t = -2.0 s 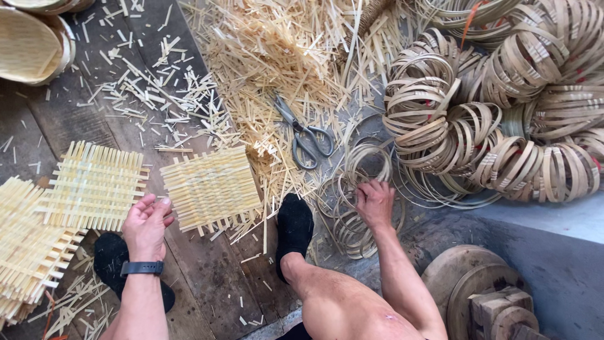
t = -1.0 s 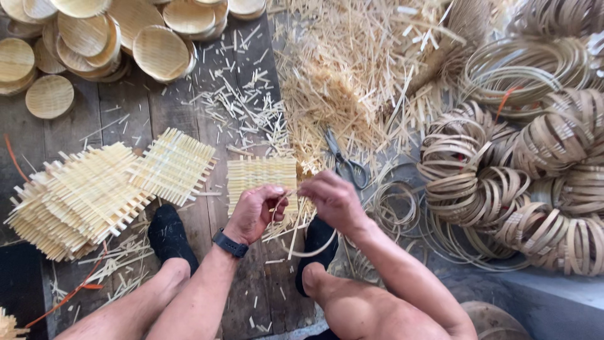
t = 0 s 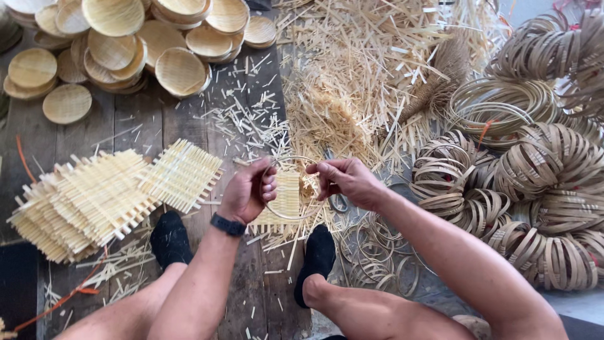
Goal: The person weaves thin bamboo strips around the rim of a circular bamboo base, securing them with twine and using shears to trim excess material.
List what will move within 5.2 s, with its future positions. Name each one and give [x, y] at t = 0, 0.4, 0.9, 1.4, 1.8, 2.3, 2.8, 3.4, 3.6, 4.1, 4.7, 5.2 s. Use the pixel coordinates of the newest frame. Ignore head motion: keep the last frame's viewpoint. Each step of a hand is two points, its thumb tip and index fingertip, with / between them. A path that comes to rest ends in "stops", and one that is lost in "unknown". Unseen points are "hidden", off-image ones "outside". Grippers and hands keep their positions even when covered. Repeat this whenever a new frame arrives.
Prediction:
woven bamboo mat: [280, 198] [280, 198] [280, 198] [280, 198] [280, 198] [280, 198] [280, 198] [269, 184] [269, 186] [265, 188] [275, 185] [282, 191]
thin bamboo ring: [291, 188] [282, 195] [271, 196] [265, 193] [262, 194] [262, 194] [263, 195] [269, 193] [270, 194] [266, 195] [271, 187] [275, 197]
left hand: [264, 158]/[266, 171] [262, 163]/[263, 178] [252, 168]/[246, 181] [243, 189]/[243, 187] [241, 191]/[239, 187] [241, 192]/[238, 188] [242, 189]/[240, 187] [267, 175]/[268, 169] [267, 173]/[269, 172] [267, 172]/[265, 173] [267, 182]/[265, 173] [266, 210]/[275, 186]
right hand: [322, 162]/[308, 172] [300, 162]/[300, 183] [287, 173]/[288, 186] [286, 186]/[289, 183] [285, 188]/[287, 185] [283, 190]/[285, 186] [281, 192]/[284, 187] [263, 209]/[260, 220] [264, 211]/[263, 219] [280, 178]/[285, 187] [385, 157]/[395, 159] [342, 202]/[353, 186]

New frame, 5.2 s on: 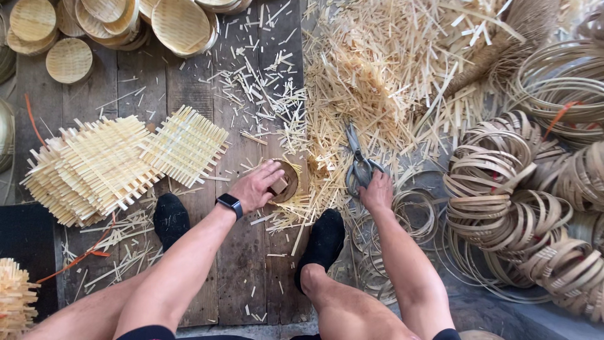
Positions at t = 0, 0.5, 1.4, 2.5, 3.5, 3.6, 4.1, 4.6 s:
woven bamboo mat: [285, 182] [279, 167] [283, 160] [289, 167] [286, 167] stops
thin bamboo ring: [281, 181] [277, 166] [280, 160] [288, 167] [285, 167] stops
metal shears: [361, 162] [380, 204] [351, 202] [326, 175] [331, 171] [333, 170] [331, 170] [326, 171]
round wooden mold with block handle: [280, 183] [277, 168] [281, 163] [289, 171] stops
left hand: [271, 195]/[282, 170] [282, 182]/[282, 158] [287, 172]/[280, 148] [282, 180]/[295, 162] [281, 177]/[291, 158] [290, 183]/[289, 160] [282, 179]/[284, 157] [287, 178]/[292, 163]
right hand: [360, 189]/[375, 173] [383, 215]/[383, 206] [340, 206]/[358, 205] [340, 181]/[350, 176] [349, 173]/[356, 169] [343, 175]/[357, 169] [343, 177]/[356, 170] [332, 179]/[349, 169]

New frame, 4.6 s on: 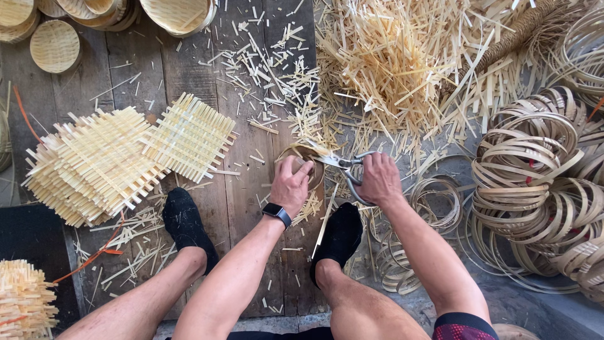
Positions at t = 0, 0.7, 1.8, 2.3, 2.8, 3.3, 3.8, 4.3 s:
woven bamboo mat: [302, 166] [304, 170] [308, 181] [305, 179] [312, 179] [309, 184] [218, 47] hidden
thin bamboo ring: [301, 168] [302, 170] [308, 180] [305, 178] [311, 179] [308, 183] [218, 47] hidden
metal shears: [345, 167] [356, 171] [382, 152] stops
round wooden mold with block handle: [302, 170] [304, 173] [308, 175] [308, 175] [319, 186] [313, 196] [337, 187] [308, 181]
left hand: [305, 178]/[311, 162] [293, 178]/[311, 162] [294, 165]/[291, 161] [292, 185]/[296, 186] [301, 174]/[303, 166] [299, 169]/[301, 168] [184, 63]/[191, 58] [293, 174]/[298, 180]
right hand: [353, 176]/[371, 165] [368, 171]/[379, 169] [327, 175]/[326, 177] [323, 182]/[324, 185] [311, 187]/[321, 187] [315, 190]/[319, 192] [351, 185]/[340, 186] [332, 178]/[314, 180]

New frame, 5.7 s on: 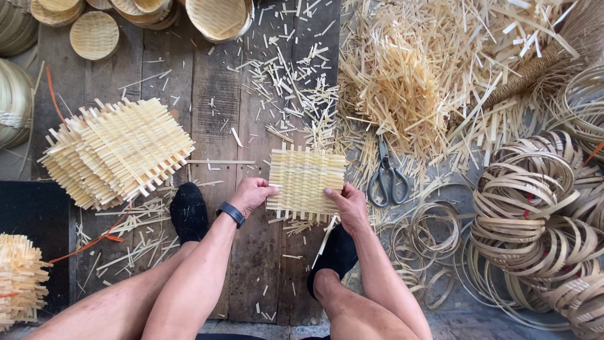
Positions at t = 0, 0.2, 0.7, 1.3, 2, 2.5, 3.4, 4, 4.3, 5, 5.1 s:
thin bamboo ring: hidden hidden [448, 223] [452, 233] [436, 237] [465, 234] [402, 246] [347, 239] [330, 223] [304, 202] [305, 193]
thin bamboo ring: hidden hidden hidden [432, 231] [406, 233] [395, 194] [425, 198] stops
left hand: [278, 190]/[275, 189] [282, 184]/[280, 177] [281, 178]/[278, 171] [264, 162]/[258, 156] [407, 218]/[410, 207] [398, 200]/[392, 198] [387, 195]/[384, 211] [321, 173]/[336, 200] [314, 178]/[318, 190] [296, 165]/[286, 175] [290, 157]/[283, 169]
right hand: [327, 191]/[328, 184] [325, 191]/[327, 184] [391, 196]/[398, 193] [473, 247]/[480, 235] [464, 238]/[467, 222] [482, 238]/[488, 229] [411, 217]/[418, 211] [347, 204]/[351, 194] [370, 202]/[354, 197] [329, 178]/[329, 196] [333, 174]/[327, 183]

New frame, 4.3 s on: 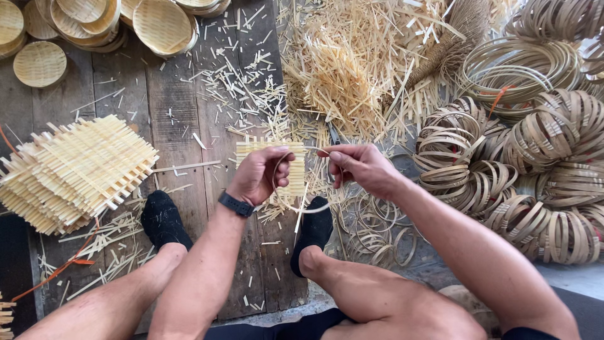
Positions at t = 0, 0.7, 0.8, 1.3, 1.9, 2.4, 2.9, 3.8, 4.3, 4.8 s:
thin bamboo ring: [302, 176] [276, 170] [275, 164] [265, 165] [266, 165] [266, 170] [265, 170] [270, 163] stops
left hand: [281, 146]/[287, 157] [262, 143]/[255, 152] [256, 138]/[251, 149] [245, 162]/[243, 154] [246, 163]/[241, 159] [246, 166]/[242, 161] [246, 165]/[242, 161] [274, 140]/[271, 142] [269, 141]/[268, 139] [255, 146]/[254, 150]
right hand: [332, 154]/[318, 156] [293, 149]/[296, 165] [296, 147]/[293, 158] [288, 161]/[290, 156] [289, 163]/[291, 159] [289, 167]/[290, 164] [288, 167]/[292, 164] [293, 154]/[294, 158] [283, 149]/[290, 158] [285, 149]/[291, 156]

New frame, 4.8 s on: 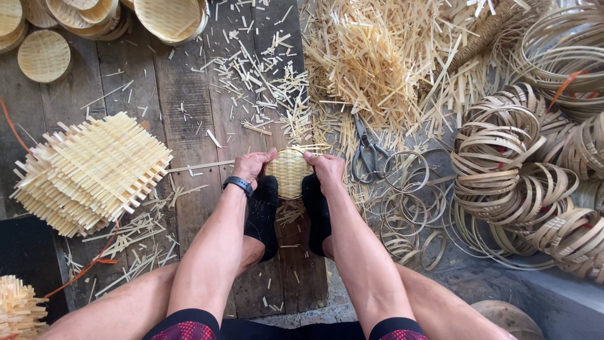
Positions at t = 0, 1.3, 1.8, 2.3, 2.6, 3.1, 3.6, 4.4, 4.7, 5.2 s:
woven bamboo mat: [290, 172] [308, 148] [303, 157] [304, 159] [303, 160] [300, 162] [302, 163] [299, 162] stops
metal shears: [366, 152] [363, 152] [352, 194] [342, 178] [350, 175] [344, 174] [345, 172] [343, 172] [335, 172] [337, 173]
round wooden mold with block handle: hidden [295, 160] [296, 166] [298, 169] [297, 168] [295, 170] [297, 172] [293, 171] stops
thin bamboo ring: [290, 173] [293, 156] [294, 165] [297, 166] [296, 166] [293, 168] [295, 169] [292, 169] stops
left hand: [275, 151]/[274, 154] [300, 174]/[293, 152] [308, 169]/[287, 155] [310, 176]/[292, 158] [304, 179]/[293, 157] [308, 184]/[281, 154] [301, 182]/[293, 160] [301, 185]/[301, 167] [292, 177]/[294, 152] [295, 181]/[281, 156]
right hand: [306, 155]/[313, 162] [361, 173]/[376, 158] [346, 204]/[364, 196] [347, 187]/[363, 181] [361, 176]/[369, 177] [358, 176]/[364, 172] [351, 176]/[365, 170] [355, 174]/[366, 169] [349, 172]/[356, 170] [348, 174]/[358, 171]

